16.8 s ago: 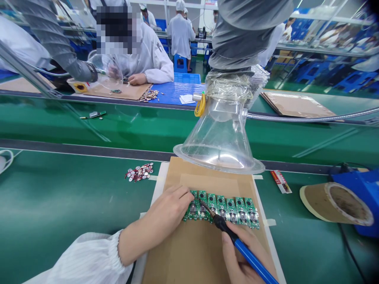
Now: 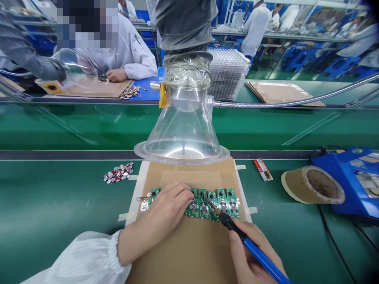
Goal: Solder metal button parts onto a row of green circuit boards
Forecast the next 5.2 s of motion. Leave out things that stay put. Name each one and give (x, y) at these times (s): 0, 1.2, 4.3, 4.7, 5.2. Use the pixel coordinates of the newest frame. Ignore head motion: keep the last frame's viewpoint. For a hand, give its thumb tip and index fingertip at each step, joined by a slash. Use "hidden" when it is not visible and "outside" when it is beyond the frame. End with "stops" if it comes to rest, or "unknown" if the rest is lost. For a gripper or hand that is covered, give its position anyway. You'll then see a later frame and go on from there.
round metal button part with wire: hidden hidden (105, 175) (107, 180) (174, 190)
left hand: (188, 197)/(192, 204) (189, 194)/(192, 201) (103, 174)/(105, 176) (107, 177)/(107, 183) (173, 189)/(174, 191)

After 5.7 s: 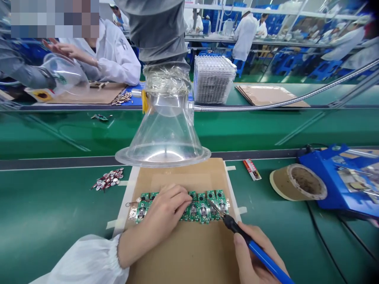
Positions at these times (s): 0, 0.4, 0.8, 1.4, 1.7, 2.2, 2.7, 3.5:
left hand: (189, 200)/(191, 205) (187, 202)/(190, 208) (186, 202)/(190, 208) (185, 204)/(190, 209) stops

